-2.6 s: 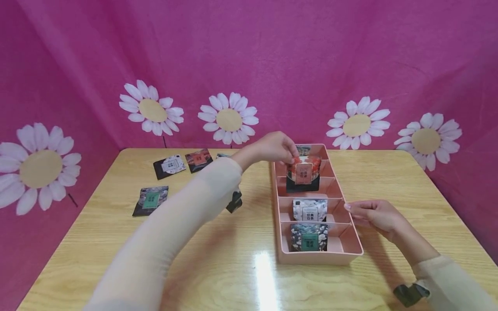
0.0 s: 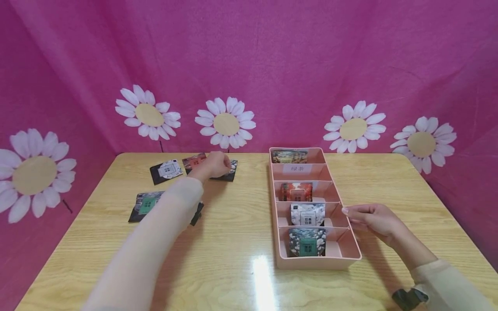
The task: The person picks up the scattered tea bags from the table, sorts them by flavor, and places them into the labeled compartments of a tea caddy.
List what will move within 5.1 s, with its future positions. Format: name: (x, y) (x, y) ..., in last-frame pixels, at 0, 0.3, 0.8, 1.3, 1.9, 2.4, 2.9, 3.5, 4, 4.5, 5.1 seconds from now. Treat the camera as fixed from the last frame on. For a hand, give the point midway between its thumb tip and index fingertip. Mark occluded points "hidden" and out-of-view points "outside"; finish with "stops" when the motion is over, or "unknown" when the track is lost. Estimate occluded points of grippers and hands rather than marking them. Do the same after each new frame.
teal floral tea bag: (229, 171) (227, 170) (232, 173) (242, 187) (244, 207) (240, 216) (237, 216) (237, 216) (239, 218) (240, 219) (237, 215)
left hand: (234, 169) (231, 167) (233, 177) (244, 190) (245, 208) (241, 221) (237, 203) (237, 205) (235, 204) (234, 201) (232, 195)

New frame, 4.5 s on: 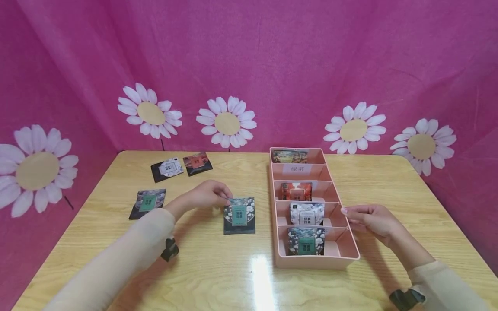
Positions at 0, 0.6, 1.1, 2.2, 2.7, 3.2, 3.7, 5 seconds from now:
teal floral tea bag: (239, 216) (237, 211) (236, 209) (241, 209) (246, 206) (258, 207) (274, 211) (309, 228)
left hand: (234, 199) (232, 194) (232, 191) (235, 191) (239, 187) (248, 188) (261, 191) (296, 209)

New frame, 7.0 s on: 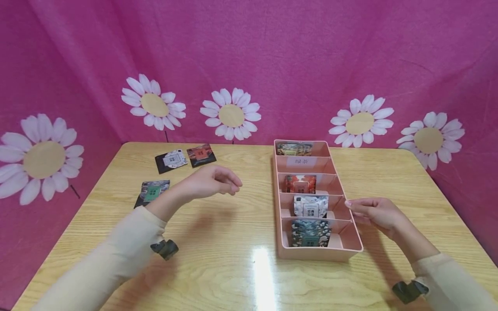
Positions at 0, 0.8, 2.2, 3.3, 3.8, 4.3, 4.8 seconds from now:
dark tea bag with green label: (152, 193) (152, 193) (192, 202) (211, 209) (211, 211) stops
left hand: (242, 187) (175, 190) (198, 200) (210, 197) (210, 200) stops

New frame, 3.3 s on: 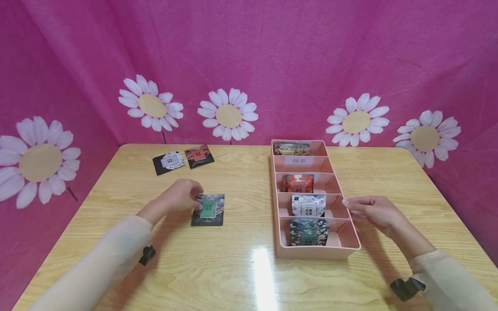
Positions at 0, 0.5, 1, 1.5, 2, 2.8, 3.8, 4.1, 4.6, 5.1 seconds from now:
dark tea bag with green label: (209, 209) (209, 211) (210, 212) (211, 213) (213, 213) (218, 206) (227, 195) (230, 189) (237, 184) (246, 174)
left hand: (208, 198) (208, 201) (209, 201) (209, 202) (208, 199) (216, 191) (224, 180) (227, 174) (234, 169) (242, 160)

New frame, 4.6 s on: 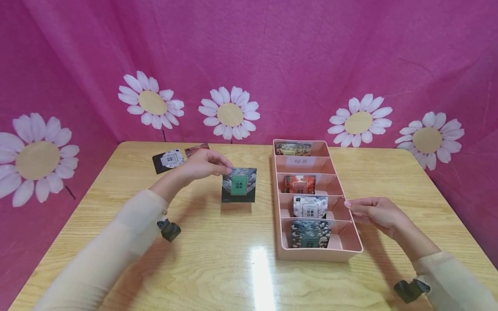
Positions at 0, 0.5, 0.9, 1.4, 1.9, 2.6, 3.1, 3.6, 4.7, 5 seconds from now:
dark tea bag with green label: (239, 185) (248, 175) (258, 167) (273, 160) (288, 152) (300, 158) (301, 166) stops
left hand: (235, 169) (244, 160) (253, 152) (268, 143) (283, 138) (294, 145) (294, 156) (296, 158) (220, 147) (203, 159)

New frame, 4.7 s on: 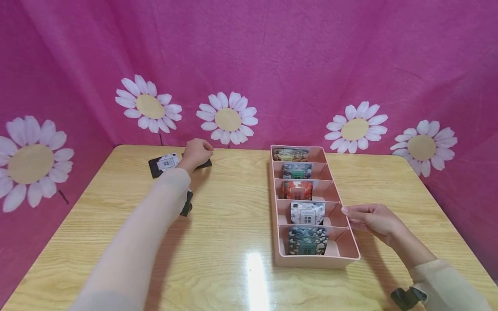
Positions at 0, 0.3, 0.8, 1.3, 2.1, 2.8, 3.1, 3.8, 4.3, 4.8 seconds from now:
dark tea bag with red label: (202, 163) (201, 157) (204, 162) (211, 171) (231, 200) (240, 216) (239, 215) (237, 214) (235, 214) (240, 212)
left hand: (217, 151) (200, 163) (201, 167) (211, 175) (229, 205) (237, 210) (236, 200) (235, 202) (234, 197) (238, 194)

